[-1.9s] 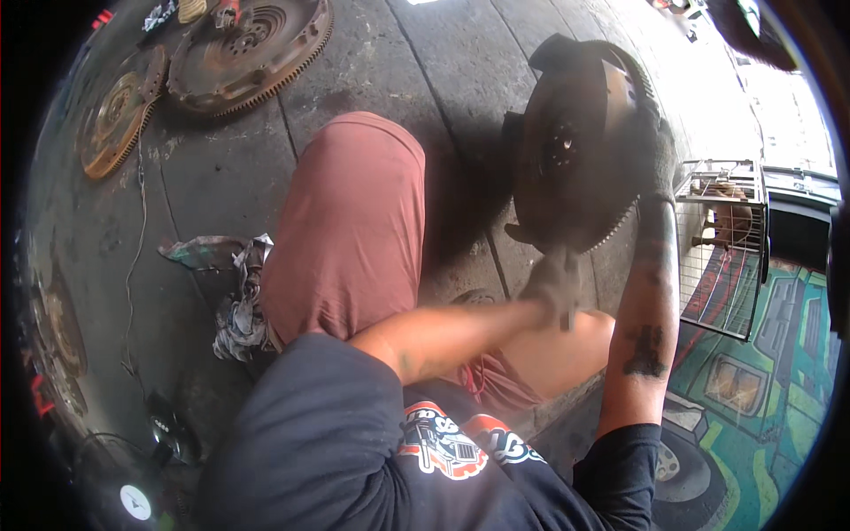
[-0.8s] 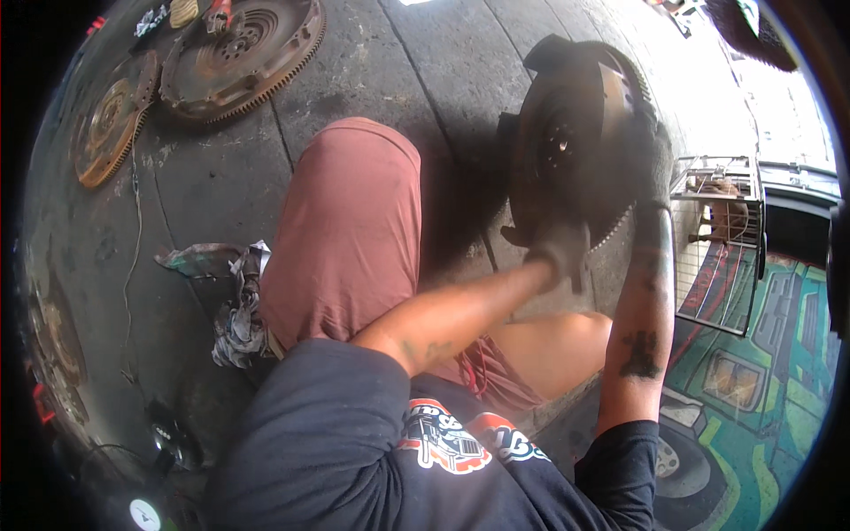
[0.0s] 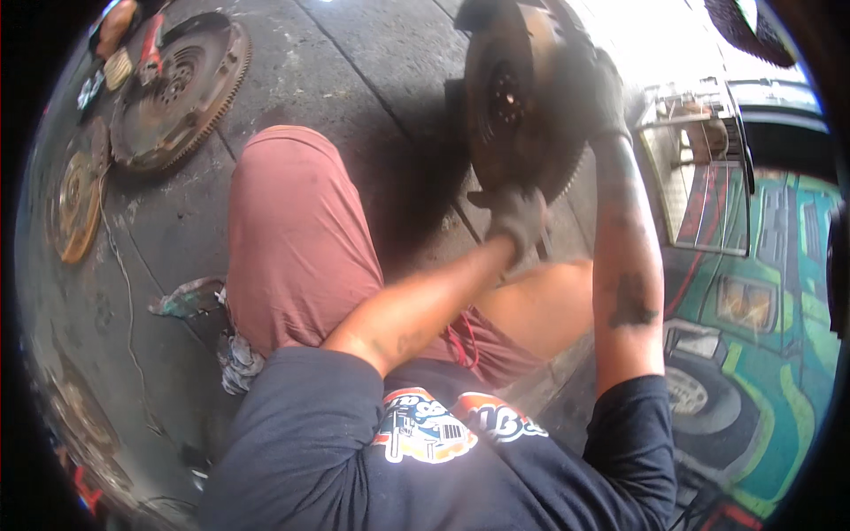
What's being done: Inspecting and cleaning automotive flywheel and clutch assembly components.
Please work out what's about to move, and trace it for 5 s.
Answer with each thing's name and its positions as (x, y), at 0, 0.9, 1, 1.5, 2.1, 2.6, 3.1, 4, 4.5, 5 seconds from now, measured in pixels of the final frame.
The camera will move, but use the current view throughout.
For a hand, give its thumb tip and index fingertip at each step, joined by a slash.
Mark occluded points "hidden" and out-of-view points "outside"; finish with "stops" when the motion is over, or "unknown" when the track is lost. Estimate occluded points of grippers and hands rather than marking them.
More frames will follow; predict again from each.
dark toothed flywheel with raised lugs: (527, 100) (527, 91) (513, 87) (529, 93) (534, 96) (537, 91) (515, 87) (534, 88) stops
wire brush: (538, 236) (566, 216) (561, 207) (578, 248) (572, 242) (559, 227) (552, 227) (507, 223) (518, 198) (521, 207)
left hand: (541, 198)/(543, 214) (572, 183)/(568, 195) (576, 199)/(566, 198) (575, 195)/(570, 183) (569, 199)/(567, 208) (545, 195)/(542, 204) (548, 213)/(541, 214) (513, 234)/(510, 206) (515, 210)/(511, 196) (511, 216)/(516, 200)
right hand: (566, 63)/(576, 46) (589, 63)/(587, 45) (590, 67)/(588, 46) (588, 67)/(588, 40) (594, 63)/(596, 38) (585, 63)/(589, 42) (567, 56)/(570, 35) (578, 76)/(574, 48) (566, 48)/(568, 39) (569, 57)/(574, 39)

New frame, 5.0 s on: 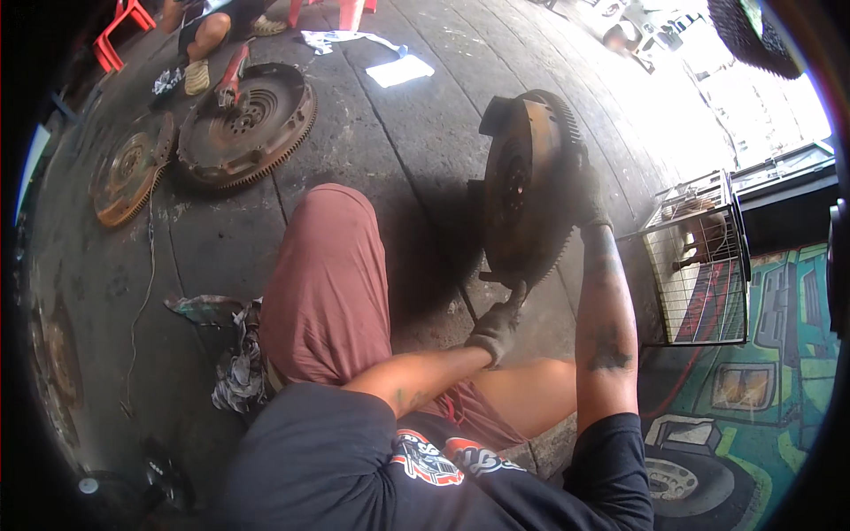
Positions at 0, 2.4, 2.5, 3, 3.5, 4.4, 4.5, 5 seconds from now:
dark toothed flywheel with raised lugs: (531, 187) (529, 186) (526, 185) (525, 185) (531, 182) (533, 191) (519, 182) (541, 203)
wire brush: (515, 297) (506, 299) (489, 306) (457, 303) (532, 255) (521, 282) hidden hidden
left hand: (506, 305)/(511, 291) (504, 314)/(511, 286) (482, 330)/(486, 309) (495, 349)/(490, 344) (540, 281)/(538, 284) (533, 251)/(533, 237) (515, 227)/(519, 218) (523, 232)/(526, 216)
right hand: (562, 161)/(568, 144) (561, 161)/(573, 143) (556, 158)/(566, 148) (567, 158)/(570, 168) (556, 153)/(555, 160) (554, 179)/(553, 168) (551, 174)/(550, 167) (566, 185)/(562, 190)

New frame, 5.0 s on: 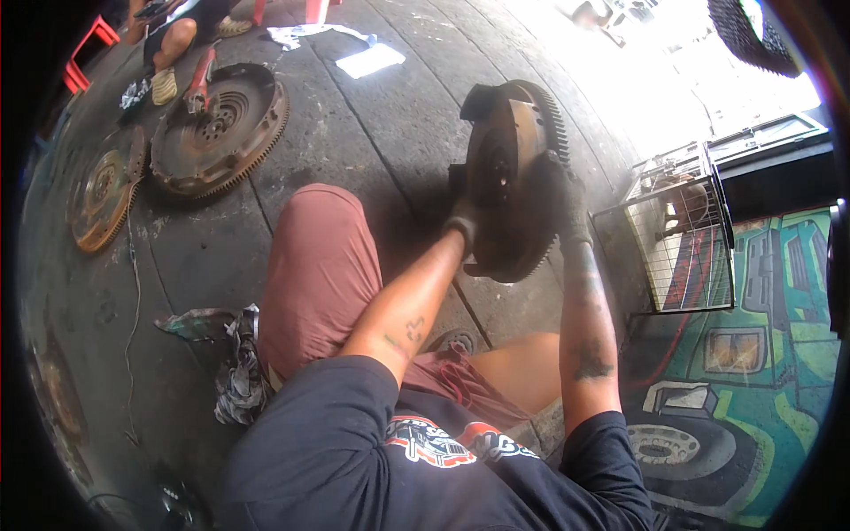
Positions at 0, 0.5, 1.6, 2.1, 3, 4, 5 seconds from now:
dark toothed flywheel with raised lugs: (517, 179) (502, 171) (504, 166) (509, 161) (503, 168) stops
wire brush: hidden hidden hidden hidden (479, 273) (494, 274) (464, 156)
left hand: (500, 210)/(501, 193) (473, 193)/(476, 192) (465, 189)/(475, 186) (481, 189)/(487, 184) (470, 211)/(480, 201) (479, 208)/(482, 197) (479, 186)/(485, 170)
right hand: (542, 160)/(537, 165) (534, 154)/(530, 156) (529, 138)/(524, 153) (538, 145)/(529, 158) (511, 160)/(522, 162) (527, 153)/(525, 147) (528, 137)/(525, 143)

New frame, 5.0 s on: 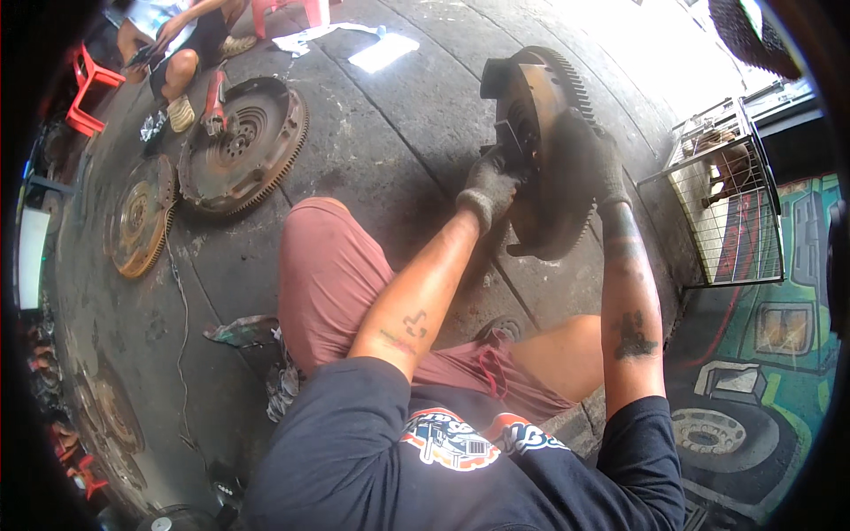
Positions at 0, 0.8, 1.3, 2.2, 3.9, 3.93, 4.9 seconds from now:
dark toothed flywheel with raised lugs: (545, 151) (545, 146) (549, 136) (544, 140) (551, 158) (554, 159) (532, 179)
wire brush: (506, 143) (568, 251) (589, 211) (570, 179) (536, 67) (536, 72) hidden
left hand: (524, 173)/(529, 156) (569, 247)/(575, 241) (583, 242)/(588, 238) (571, 212)/(572, 200) (542, 97)/(549, 75) (535, 97)/(543, 78) (530, 272)/(531, 258)
right hand: (568, 120)/(567, 126) (560, 113)/(560, 107) (573, 126)/(579, 102) (566, 117)/(563, 104) (576, 143)/(575, 129) (574, 149)/(573, 133) (419, 323)/(408, 307)

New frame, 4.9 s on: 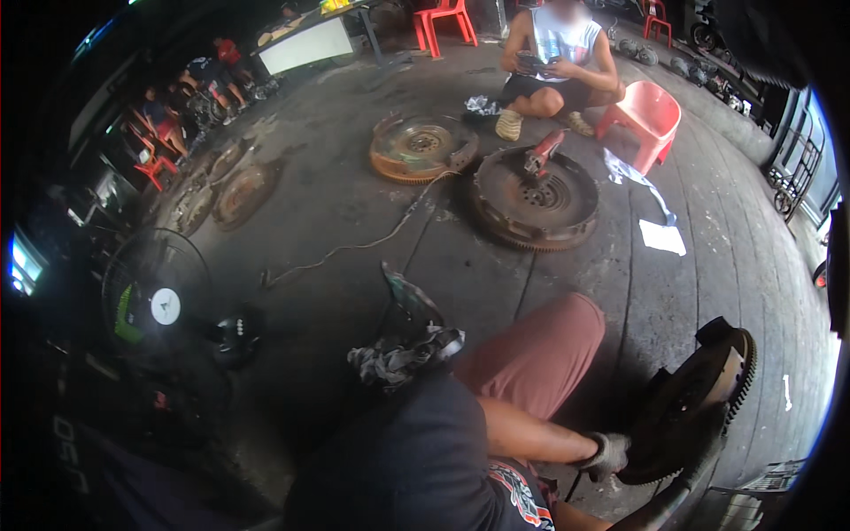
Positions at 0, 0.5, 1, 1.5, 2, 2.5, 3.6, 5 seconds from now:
dark toothed flywheel with raised lugs: (684, 405) (692, 387) (702, 410) (698, 397) (701, 399) (700, 400) (699, 404) (698, 408)
wire brush: hidden hidden hidden (637, 498) (640, 509) hidden hidden (593, 481)
left hand: (610, 470)/(619, 462) (635, 459)/(633, 474) (637, 457)/(635, 444) (629, 491)/(631, 486) (644, 490)/(642, 481) (655, 455)/(659, 444) (636, 467)/(641, 459) (641, 467)/(645, 458)
right hand: (535, 427)/(542, 411) (708, 404)/(709, 401) (723, 414)/(723, 411) (715, 440)/(729, 417) (717, 440)/(732, 417) (711, 437)/(726, 418) (712, 435)/(723, 417) (703, 448)/(714, 433)

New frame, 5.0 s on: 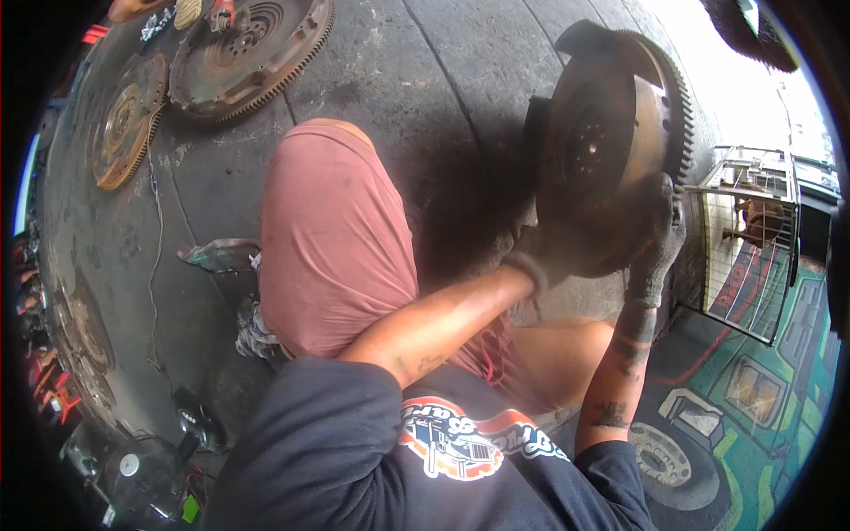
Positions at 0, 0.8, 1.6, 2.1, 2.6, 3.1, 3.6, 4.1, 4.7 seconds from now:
wire brush: (534, 295) (527, 290) (531, 288) (536, 297) (535, 299) (578, 280) hidden hidden hidden
left hand: (581, 251)/(579, 234) (567, 248)/(572, 233) (593, 244)/(591, 236) (569, 246)/(572, 238) (571, 255)/(575, 248) (574, 267)/(570, 255) (582, 298)/(569, 293) (568, 281)/(568, 271) (565, 257)/(566, 238)
right hand: (651, 202)/(655, 179) (653, 202)/(658, 178) (652, 195)/(654, 175) (649, 198)/(656, 177) (652, 196)/(655, 173) (655, 197)/(657, 175) (649, 197)/(653, 170) (652, 191)/(654, 176) (650, 182)/(652, 169)

